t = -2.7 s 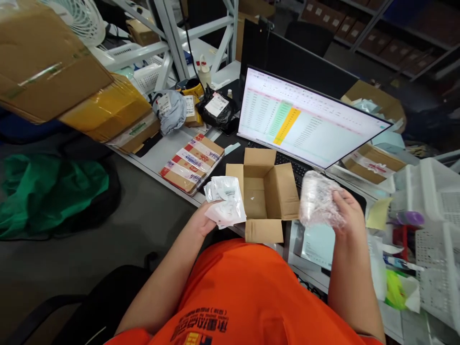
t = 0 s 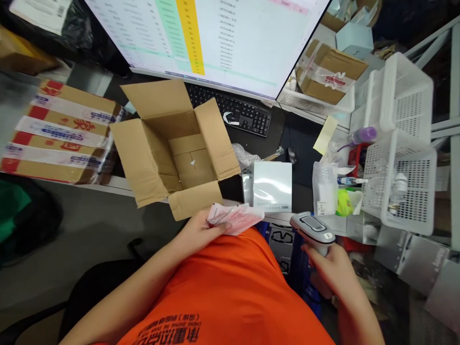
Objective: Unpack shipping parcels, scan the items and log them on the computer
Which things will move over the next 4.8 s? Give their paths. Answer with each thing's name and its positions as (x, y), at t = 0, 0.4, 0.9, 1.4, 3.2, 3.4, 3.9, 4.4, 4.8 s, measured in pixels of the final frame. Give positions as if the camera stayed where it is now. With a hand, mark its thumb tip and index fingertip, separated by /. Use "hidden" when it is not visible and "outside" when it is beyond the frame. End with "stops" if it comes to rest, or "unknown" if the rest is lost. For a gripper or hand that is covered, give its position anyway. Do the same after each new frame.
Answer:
bunch of white sachets: (236, 218) (248, 230) hidden hidden (287, 230) (282, 226) (217, 194) (216, 191) (212, 190)
gray barcode scanner: (313, 231) (317, 224) (306, 197) (300, 196) (328, 213) (324, 209) (329, 201) (270, 188) (265, 185)
pale blue product box: (272, 187) (272, 187) (273, 186) (274, 185) (298, 198) (295, 200) stops
left hand: (233, 224)/(233, 222) (242, 235)/(246, 233) unknown
right hand: (305, 246)/(306, 253) (305, 236)/(306, 244) (294, 200)/(295, 203) (289, 204)/(290, 206) (313, 218)/(316, 215) (312, 213)/(313, 209) (316, 208)/(314, 213) (267, 203)/(267, 204) (262, 200)/(264, 203)

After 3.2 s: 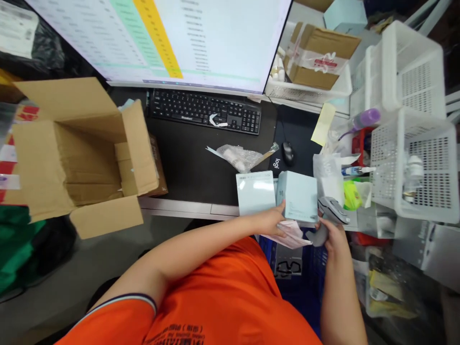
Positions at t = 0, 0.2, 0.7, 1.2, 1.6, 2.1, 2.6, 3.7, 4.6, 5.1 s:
bunch of white sachets: (289, 234) (280, 230) (208, 202) (210, 198) (207, 197) (206, 194) (205, 186) (207, 190) (207, 184) (208, 186)
gray barcode scanner: (333, 211) (328, 207) (333, 197) (263, 191) (258, 188) (257, 194) (246, 200) (222, 213) (255, 195) (324, 180)
left hand: (285, 240)/(291, 220) (277, 232)/(278, 222) (211, 198)/(208, 195) (210, 193)/(207, 192) (206, 193)/(204, 193) (208, 196)/(202, 190) (206, 197)/(201, 188) (204, 197)/(203, 189) (197, 185)/(188, 173) (197, 169)/(195, 161)
right hand: (317, 217)/(321, 213) (315, 212)/(317, 207) (319, 206)/(318, 211) (261, 207)/(263, 208) (257, 204)/(259, 208) (256, 208)/(259, 212) (245, 215)/(250, 218) (225, 226)/(224, 221) (255, 206)/(258, 205) (315, 183)/(312, 188)

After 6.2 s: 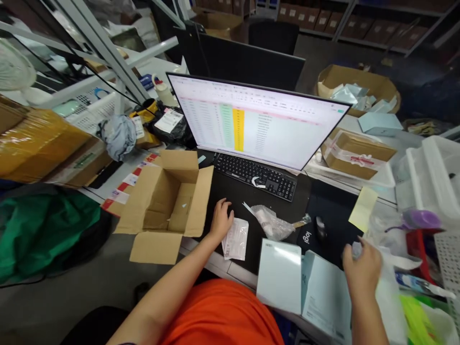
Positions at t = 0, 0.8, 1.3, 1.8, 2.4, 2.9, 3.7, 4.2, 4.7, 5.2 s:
gray barcode scanner: (357, 251) (356, 264) stops
right hand: (343, 245)/(353, 237) (280, 197)/(280, 190) (279, 196)/(278, 192) (282, 192)/(281, 186) (280, 200)/(277, 193) (310, 220)/(322, 211) (313, 226)/(318, 219) stops

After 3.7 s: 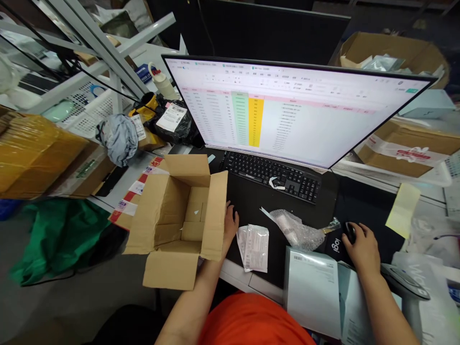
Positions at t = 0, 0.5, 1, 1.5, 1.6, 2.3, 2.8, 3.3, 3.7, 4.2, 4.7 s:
right hand: (344, 233)/(349, 223) (344, 233)/(349, 223) (348, 232)/(353, 223) (348, 232)/(352, 223) (348, 232)/(352, 223) (335, 217)/(335, 207) (307, 199)/(301, 190) (297, 191)/(294, 181) (286, 178)/(285, 171) (311, 198)/(308, 192) (298, 194)/(294, 186)

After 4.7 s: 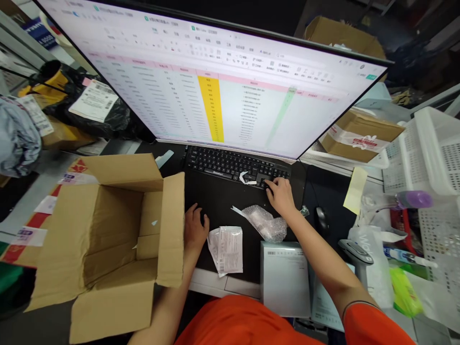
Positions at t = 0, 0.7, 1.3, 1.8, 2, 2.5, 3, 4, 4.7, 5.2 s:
right hand: (269, 188)/(266, 181) (280, 196)/(276, 189) (313, 218)/(320, 205) (314, 216)/(318, 208) (314, 216)/(318, 208) (314, 217)/(317, 208) (301, 206)/(302, 195) (276, 199)/(273, 188) (269, 193)/(270, 181) (266, 193)/(265, 180)

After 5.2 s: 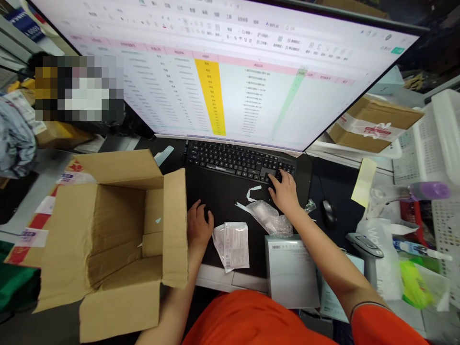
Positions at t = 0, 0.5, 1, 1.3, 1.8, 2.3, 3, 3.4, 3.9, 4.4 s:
right hand: (271, 187)/(269, 174) (317, 207)/(325, 195) (321, 213)/(324, 202) (321, 213)/(324, 202) (321, 213)/(324, 202) (299, 199)/(297, 189) (270, 182)/(268, 173) (276, 184)/(276, 173) (276, 176)/(277, 165) (283, 186)/(279, 175)

